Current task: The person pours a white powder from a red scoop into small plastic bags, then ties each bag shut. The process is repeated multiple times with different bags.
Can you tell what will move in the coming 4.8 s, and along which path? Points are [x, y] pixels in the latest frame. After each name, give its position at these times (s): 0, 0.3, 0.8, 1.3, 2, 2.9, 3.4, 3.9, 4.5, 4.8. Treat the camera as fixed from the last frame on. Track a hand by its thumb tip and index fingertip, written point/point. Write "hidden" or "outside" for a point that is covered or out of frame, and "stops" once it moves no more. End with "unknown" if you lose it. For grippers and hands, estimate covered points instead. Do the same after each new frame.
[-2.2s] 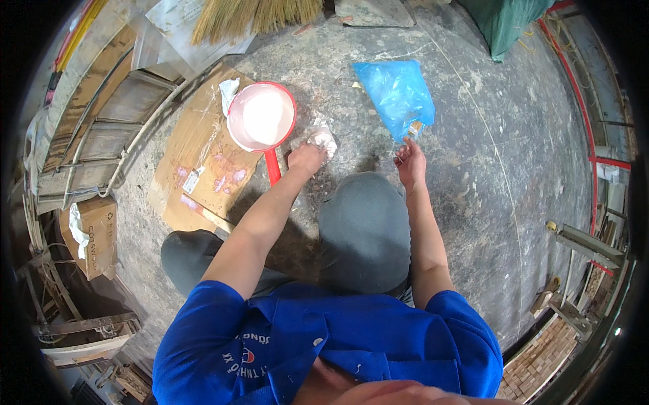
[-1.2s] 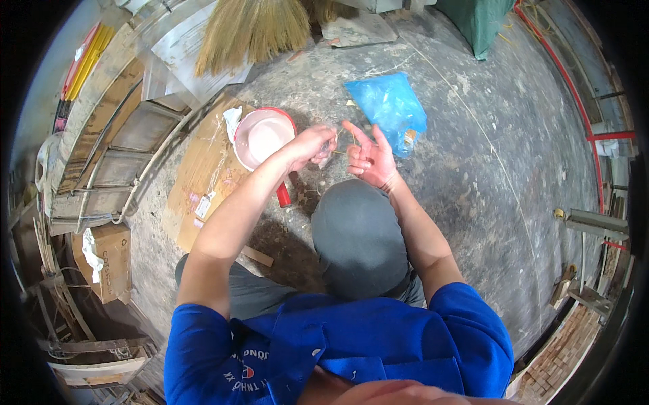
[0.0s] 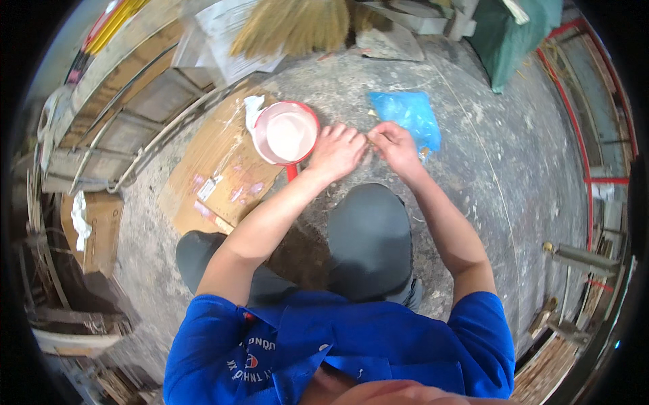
small filled plastic bag: [363, 157] [358, 165] [360, 163] [364, 150] [357, 160] [320, 147] [316, 152] [301, 130] [304, 133] [319, 153]
thin yellow rubber band: [369, 144] [368, 143] [367, 140] [365, 138] [361, 130] [331, 118] hidden hidden hidden hidden
left hand: [362, 150]/[361, 141] [355, 164]/[352, 158] [362, 148]/[355, 142] [366, 152]/[366, 139] [365, 140]/[369, 143] [332, 111]/[336, 117] [327, 114]/[331, 115] [282, 85]/[289, 81] [308, 100]/[313, 105] [328, 119]/[330, 122]
right hand: [373, 135]/[370, 137] [397, 141]/[394, 149] [361, 150]/[359, 143] [370, 145]/[369, 142] [366, 128]/[359, 134] [338, 141]/[341, 143] [331, 140]/[335, 133] [330, 129]/[340, 141] [322, 125]/[327, 133] [329, 111]/[333, 114]

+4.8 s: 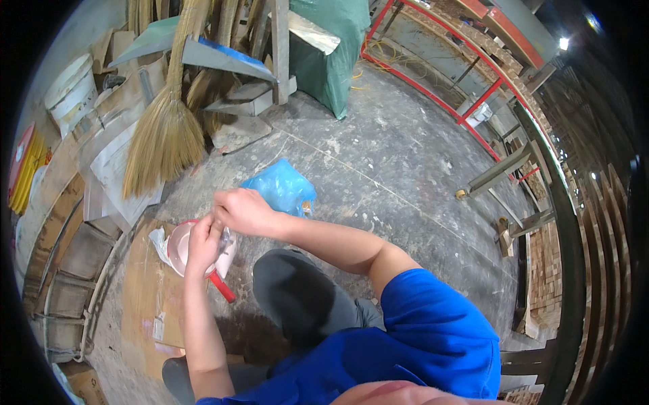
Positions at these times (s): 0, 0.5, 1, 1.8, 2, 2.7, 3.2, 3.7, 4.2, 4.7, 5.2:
small filled plastic bag: [224, 250] [232, 251] [238, 237] [285, 238] [289, 237] stops
left hand: [218, 221]/[220, 223] [235, 224]/[238, 225] [226, 212]/[228, 214] [166, 222]/[164, 220] [123, 253]/[125, 253] [112, 302]/[114, 304] [132, 298]/[130, 299] [136, 298]/[134, 297] [140, 289]/[138, 288] [144, 279]/[141, 279] [144, 282]/[143, 285]
right hand: [215, 215]/[219, 215] [230, 204]/[230, 199] [248, 239]/[244, 215] [299, 229]/[295, 230] [297, 220]/[297, 218] [317, 210]/[315, 209] [305, 213]/[306, 212] [298, 202]/[300, 204] [304, 201]/[304, 203] [316, 157]/[313, 159] [327, 214]/[330, 211]

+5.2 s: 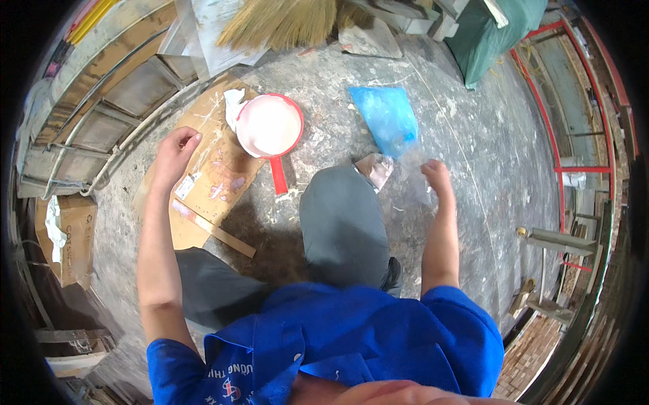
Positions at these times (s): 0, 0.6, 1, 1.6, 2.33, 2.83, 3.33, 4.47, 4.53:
small clear plastic bag: [416, 174] [213, 118] [199, 127] [206, 116] [199, 132] [175, 115] [181, 118] [171, 129] [174, 115]
left hand: [200, 137]/[197, 139] [145, 108]/[202, 101] [161, 124]/[166, 127] [176, 110]/[171, 118] [184, 125]/[178, 131] [160, 116]/[156, 116] [138, 110]/[152, 120] [148, 117]/[157, 114] [147, 108]/[158, 101]
right hand: [421, 166]/[423, 166] [256, 104]/[254, 109] [240, 123]/[241, 121] [200, 95]/[219, 98] [205, 118]/[213, 116] [202, 116]/[201, 114] [202, 78]/[203, 94] [273, 92]/[277, 86] [297, 106]/[305, 102]

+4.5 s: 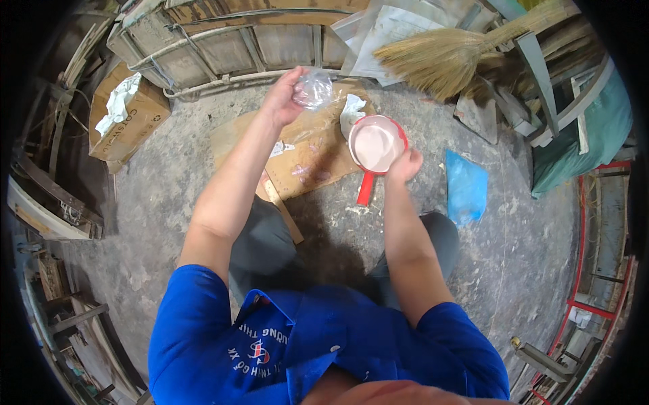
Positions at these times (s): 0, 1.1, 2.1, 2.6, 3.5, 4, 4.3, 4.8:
red plastic scoop: [377, 146] [338, 70] [363, 63] [355, 58] [373, 65] [381, 78] [355, 75] [357, 67]
small clear plastic bag: [313, 90] [317, 110] [331, 104] [327, 103] [335, 102] [339, 104] [323, 108] [321, 112]
left hand: [295, 69]/[306, 70] [304, 96]/[312, 95] [317, 91]/[330, 89] [317, 88]/[329, 87] [321, 87]/[334, 85] [309, 92]/[320, 87] [303, 99]/[309, 100] [300, 107]/[318, 97]
right hand: [401, 143]/[406, 142] [365, 123]/[369, 121] [377, 117]/[385, 117] [373, 116]/[381, 115] [373, 114]/[377, 114] [376, 115]/[376, 116] [375, 116]/[370, 116] [378, 116]/[379, 117]

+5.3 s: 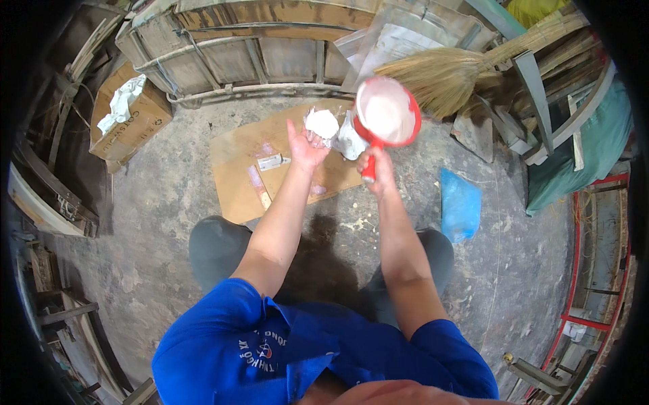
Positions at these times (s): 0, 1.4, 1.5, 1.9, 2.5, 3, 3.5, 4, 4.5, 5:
red plastic scoop: [386, 113] [391, 160] [391, 160] [391, 160] [390, 157] [394, 90] [393, 82] [396, 76] [391, 76] [389, 75]
small clear plastic bag: [320, 127] [345, 144] [345, 144] [333, 133] [329, 129] [321, 120] [344, 125] stops
left hand: [289, 118]/[317, 108] [323, 116]/[350, 128] [323, 115]/[350, 127] [315, 107]/[337, 117] [312, 104]/[328, 111] [307, 100]/[320, 105] [327, 102]/[345, 108] [327, 103]/[349, 107] stops
right hand: [369, 150]/[371, 152] [377, 144]/[368, 144] [377, 143]/[368, 144] [381, 151]/[374, 151] [369, 172]/[366, 174] [394, 144]/[393, 141] [393, 145]/[396, 140] [396, 144]/[401, 140] [392, 144]/[397, 139] [390, 145]/[396, 140]

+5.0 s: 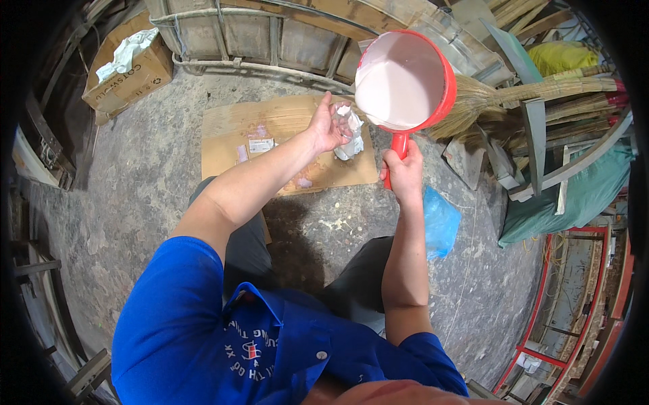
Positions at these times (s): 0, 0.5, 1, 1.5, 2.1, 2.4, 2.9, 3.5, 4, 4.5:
red plastic scoop: [405, 83] [407, 84] [408, 83] [399, 78] [391, 73] [385, 71] stops
small clear plastic bag: [344, 123] [346, 122] [345, 122] [336, 121] [328, 120] [324, 120] stops
left hand: [328, 93]/[351, 103] [330, 92]/[354, 104] [328, 92]/[352, 104] [320, 90]/[344, 102] [312, 89]/[335, 101] [307, 89]/[330, 100] [307, 90]/[330, 100] [305, 89]/[324, 100] stops
right hand: [386, 150]/[393, 147] [388, 151]/[394, 147] [387, 151]/[394, 147] [380, 147]/[387, 144] [374, 145]/[379, 139] [369, 145]/[374, 138] [370, 144]/[375, 138] [366, 143]/[372, 137] stops

